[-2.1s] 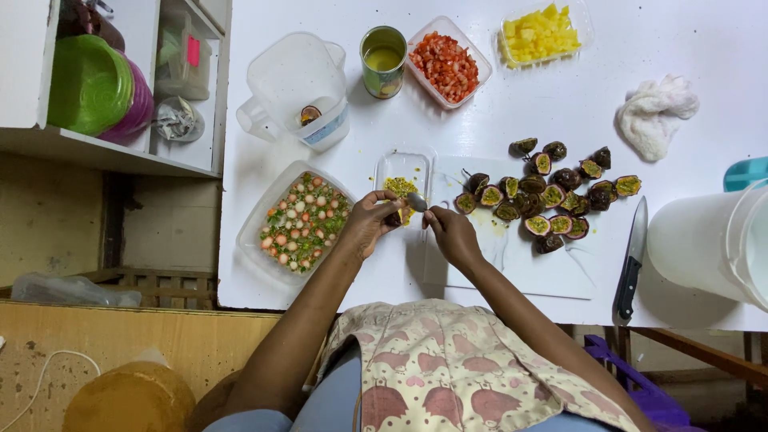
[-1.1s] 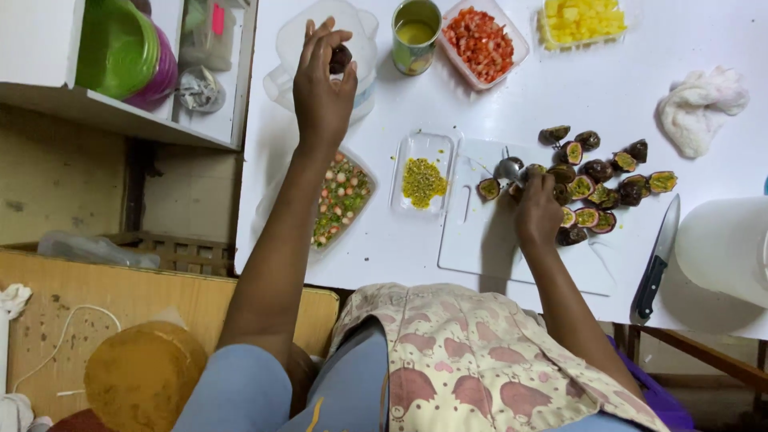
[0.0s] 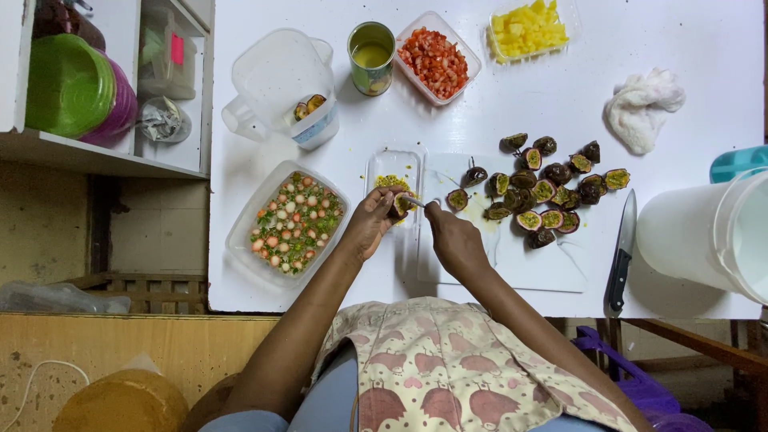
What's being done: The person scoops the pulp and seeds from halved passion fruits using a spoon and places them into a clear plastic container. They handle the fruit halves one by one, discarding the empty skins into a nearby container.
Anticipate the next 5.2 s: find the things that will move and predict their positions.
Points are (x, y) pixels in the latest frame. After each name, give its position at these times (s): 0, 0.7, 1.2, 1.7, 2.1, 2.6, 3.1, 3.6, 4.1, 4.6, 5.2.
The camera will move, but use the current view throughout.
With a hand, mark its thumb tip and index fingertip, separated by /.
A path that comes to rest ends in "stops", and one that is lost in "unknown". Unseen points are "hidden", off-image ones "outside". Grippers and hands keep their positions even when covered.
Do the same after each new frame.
metal spoon: (415, 202) (407, 199) (398, 202) (404, 200) (404, 200) (408, 199) (453, 183) (455, 193) (426, 187) (404, 196) (405, 199)
passion fruit half: (401, 204) (389, 198) (389, 198) (384, 199) (387, 201) (387, 205) (321, 100) hidden hidden hidden hidden
passion fruit half: (457, 199) (457, 199) (457, 199) (457, 199) (457, 199) (457, 199) (458, 201) (460, 210) (406, 197) (390, 197) (389, 198)
left hand: (392, 193)/(400, 188) (385, 190)/(391, 179) (384, 187)/(395, 179) (386, 189)/(392, 181) (388, 188)/(387, 185) (385, 194)/(381, 189) (336, 109)/(316, 88) (391, 166)/(395, 155) (396, 186)/(410, 181) (387, 187)/(397, 179) (389, 185)/(395, 178)
right hand: (430, 216)/(428, 217) (420, 204)/(409, 216) (410, 209)/(414, 224) (415, 208)/(419, 223) (417, 207)/(418, 223) (420, 208)/(418, 222) (454, 204)/(468, 189) (454, 217)/(464, 202) (434, 202)/(428, 206) (416, 207)/(417, 216) (416, 208)/(416, 220)

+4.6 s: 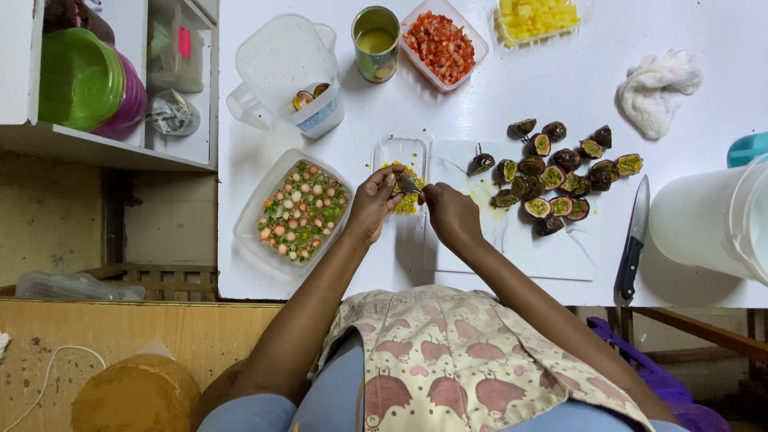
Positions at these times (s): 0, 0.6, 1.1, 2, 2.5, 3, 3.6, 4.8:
metal spoon: (409, 186) (409, 189) (408, 192) (415, 194) (465, 159) (468, 152) (435, 164) (404, 195)
passion fruit half: (395, 186) (394, 187) (394, 191) (397, 197) (391, 179) (303, 90) hidden hidden
dark passion fruit half: (481, 163) (481, 163) (481, 163) (481, 163) (481, 163) (474, 175) (404, 185) (398, 187)
left hand: (392, 177)/(402, 169) (394, 175)/(400, 168) (398, 177)/(404, 173) (402, 184)/(400, 180) (409, 175)/(400, 161) (321, 78)/(309, 56) (392, 170)/(400, 156) (384, 171)/(399, 167)
right hand: (421, 197)/(422, 206) (421, 197)/(421, 210) (422, 197)/(419, 211) (427, 202)/(424, 217) (461, 184)/(467, 179) (459, 180)/(475, 166) (442, 188)/(431, 187) (418, 201)/(418, 216)

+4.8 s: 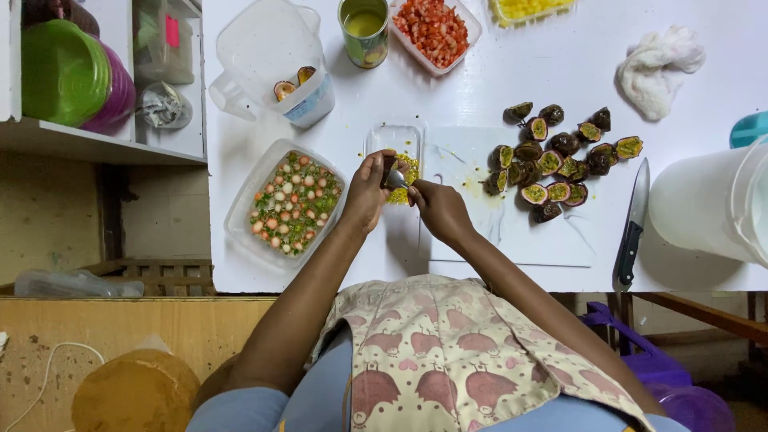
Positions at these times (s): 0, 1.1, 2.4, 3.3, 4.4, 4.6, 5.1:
metal spoon: (398, 180) (408, 170) (401, 176) (407, 168) (527, 170) (437, 180) (415, 187)
dark passion fruit half: (391, 172) (386, 171) (380, 176) (381, 178) (288, 79) stops
passion fruit half: (534, 193) (534, 193) (534, 193) (534, 193) (524, 190) (439, 199) (399, 176)
left hand: (378, 155)/(393, 151) (379, 155)/(387, 152) (376, 158)/(385, 155) (386, 162)/(385, 156) (381, 152)/(388, 149) (415, 181)/(432, 193) (388, 165)/(401, 158)
right hand: (413, 186)/(413, 202) (417, 181)/(416, 194) (420, 186)/(421, 200) (420, 180)/(421, 193) (510, 205)/(536, 185) (438, 217)/(449, 186) (433, 191)/(433, 194)

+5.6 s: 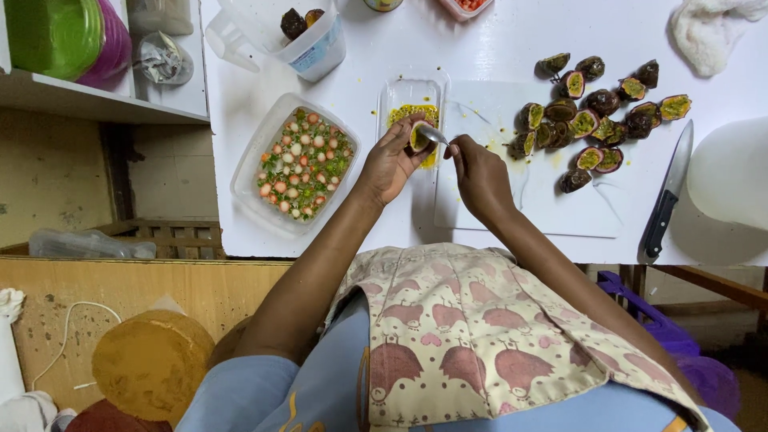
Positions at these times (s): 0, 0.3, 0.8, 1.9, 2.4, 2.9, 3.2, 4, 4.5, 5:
metal spoon: (432, 134) (429, 141) (423, 155) hidden hidden hidden (446, 133) (419, 143) (417, 153) (425, 144)
passion fruit half: (419, 137) (421, 146) (412, 146) (408, 158) (402, 162) (398, 156) (397, 151) (411, 142) (407, 149) (407, 148)
left hand: (409, 124)/(422, 114) (414, 129)/(425, 123) (404, 128)/(416, 125) (404, 138)/(413, 132) (400, 141)/(410, 134) (397, 136)/(409, 130) (397, 131)/(408, 126) (405, 123)/(418, 117) (401, 129)/(413, 124) (395, 126)/(413, 123)
right hand: (451, 148)/(446, 157) (446, 151)/(441, 163) (441, 162)/(438, 171) unknown

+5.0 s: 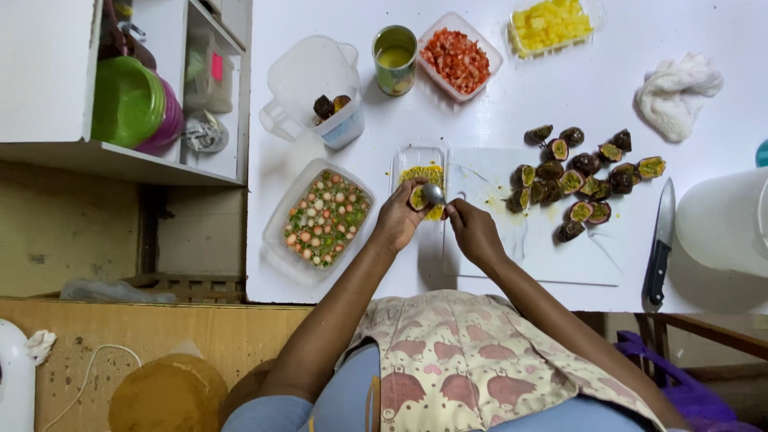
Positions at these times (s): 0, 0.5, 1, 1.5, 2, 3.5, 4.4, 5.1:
metal spoon: (434, 194) (431, 203) (427, 203) (430, 202) (432, 203) (426, 214) (438, 199) (437, 202)
left hand: (408, 180)/(423, 178) (410, 186)/(422, 182) (409, 188)/(418, 182) (410, 189)/(416, 184) (422, 190)/(421, 185) (430, 198)/(426, 188) (415, 188)/(422, 184) (424, 195)/(421, 192)

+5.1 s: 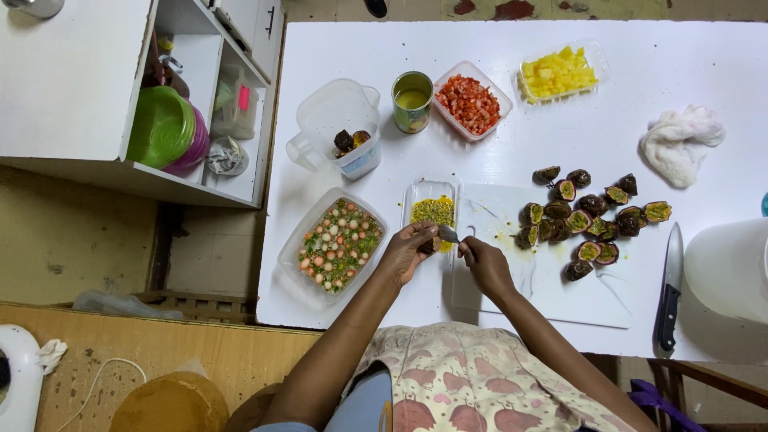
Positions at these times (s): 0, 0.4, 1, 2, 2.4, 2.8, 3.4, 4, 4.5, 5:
metal spoon: (448, 234) (456, 235) (457, 237) (508, 240) (460, 246) (469, 230) (446, 230) (440, 226) (440, 227) (444, 233)
passion fruit half: (527, 238) (527, 238) (527, 238) (530, 240) (459, 260) (439, 230) (441, 227) (427, 227) stops
left hand: (435, 227)/(433, 224) (434, 224)/(431, 220) (437, 227)/(434, 224) (420, 194)/(427, 183) (453, 240)/(461, 234) (428, 224)/(433, 216) (431, 216)/(443, 208) (423, 221)/(429, 210) stops
right hand: (461, 245)/(459, 258) (469, 246)/(466, 257) (470, 248)/(468, 261) (530, 252)/(535, 228) (465, 262)/(467, 232) (479, 245)/(473, 244) (461, 242)/(456, 246) (455, 239)/(451, 249) stops

